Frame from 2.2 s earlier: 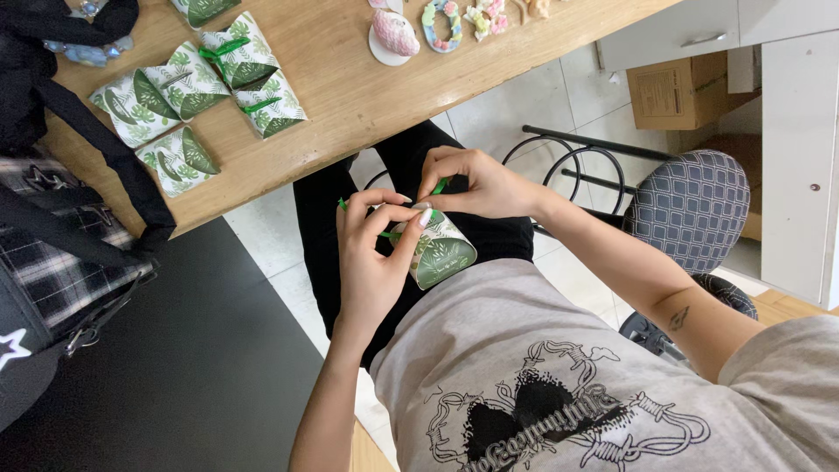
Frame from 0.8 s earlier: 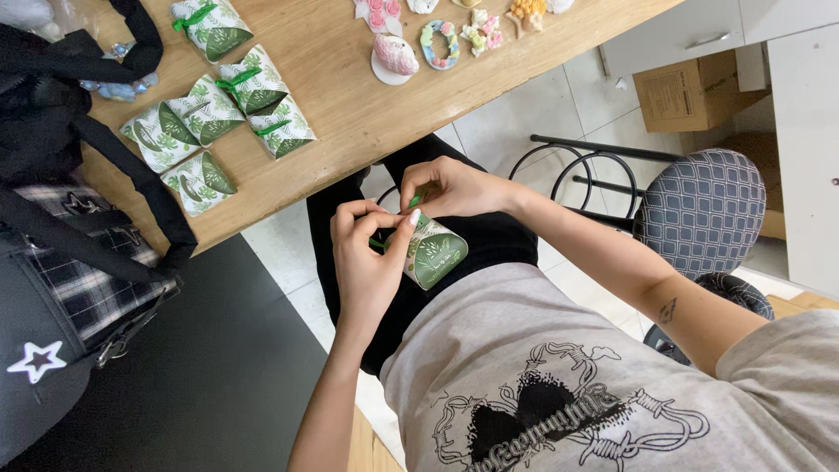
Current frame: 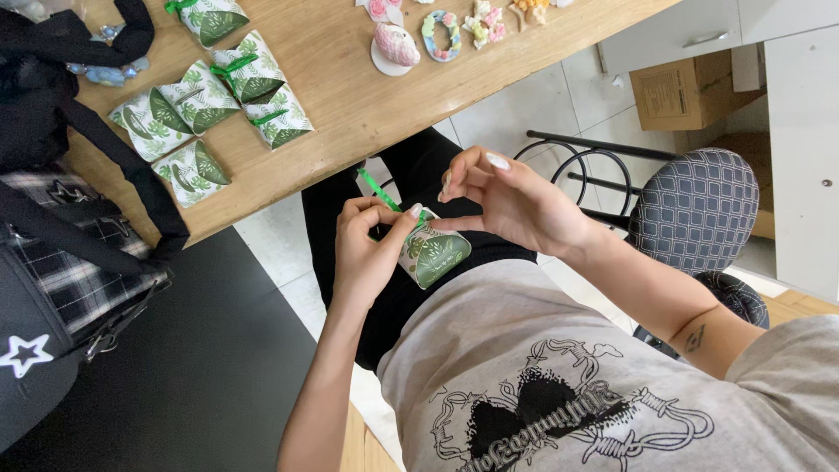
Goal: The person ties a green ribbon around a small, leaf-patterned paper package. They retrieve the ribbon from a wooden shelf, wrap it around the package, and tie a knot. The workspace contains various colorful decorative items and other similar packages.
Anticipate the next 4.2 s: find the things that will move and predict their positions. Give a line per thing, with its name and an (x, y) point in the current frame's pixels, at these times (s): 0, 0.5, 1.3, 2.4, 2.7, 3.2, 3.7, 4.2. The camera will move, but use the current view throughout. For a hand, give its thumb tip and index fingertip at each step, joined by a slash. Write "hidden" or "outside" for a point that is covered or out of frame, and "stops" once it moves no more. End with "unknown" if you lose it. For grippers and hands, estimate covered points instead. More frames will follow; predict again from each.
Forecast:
leaf-patterned paper package: (431, 250) (432, 250) (430, 249) (430, 247) (430, 246) (423, 242) (427, 232) (427, 232)
green ribbon: (397, 207) (400, 207) (415, 216) (438, 219) (412, 240) (413, 233) (416, 226) (419, 224)
right hand: (495, 158)/(460, 178) (514, 147)/(467, 175) (499, 166)/(461, 185) (519, 128)/(482, 161) (454, 254)/(452, 197) (419, 282)/(392, 271) (420, 280)/(401, 257) (414, 289)/(408, 253)

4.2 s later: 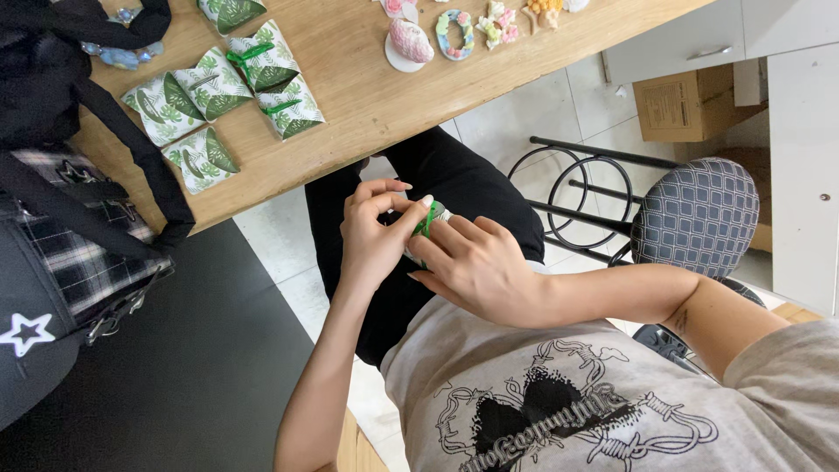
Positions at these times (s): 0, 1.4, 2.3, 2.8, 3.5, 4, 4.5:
leaf-patterned paper package: (435, 226) (441, 246) stops
green ribbon: (429, 216) (448, 204) (431, 194) (432, 206) stops
left hand: (428, 205)/(419, 211) (432, 214)/(425, 211) (426, 208)/(416, 206) (429, 200)/(416, 190) (420, 197)/(415, 196) stops
right hand: (422, 281)/(418, 244) (463, 184)/(466, 178) (418, 204)/(410, 206) (419, 206)/(415, 205) (468, 168)/(464, 186) (525, 122)/(496, 168) (510, 130)/(504, 175)

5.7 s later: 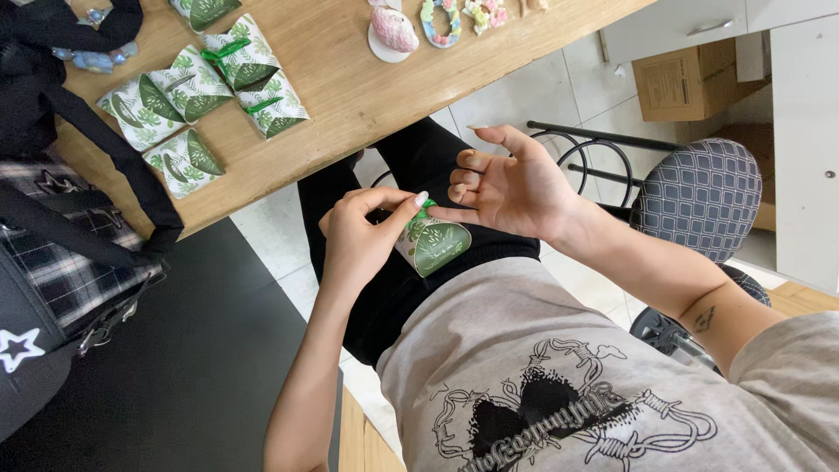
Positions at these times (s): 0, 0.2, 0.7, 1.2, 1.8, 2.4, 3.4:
left hand: (421, 200)/(413, 201) (421, 199)/(413, 199) (412, 198)/(411, 195) (418, 198)/(409, 198) (415, 199)/(413, 197) (418, 202)/(415, 199) (431, 251)/(416, 194)
right hand: (481, 128)/(476, 163) (482, 125)/(475, 160) (442, 220)/(426, 204) (436, 217)/(446, 207) (452, 225)/(449, 202) (456, 196)/(456, 197) (446, 188)/(443, 189)

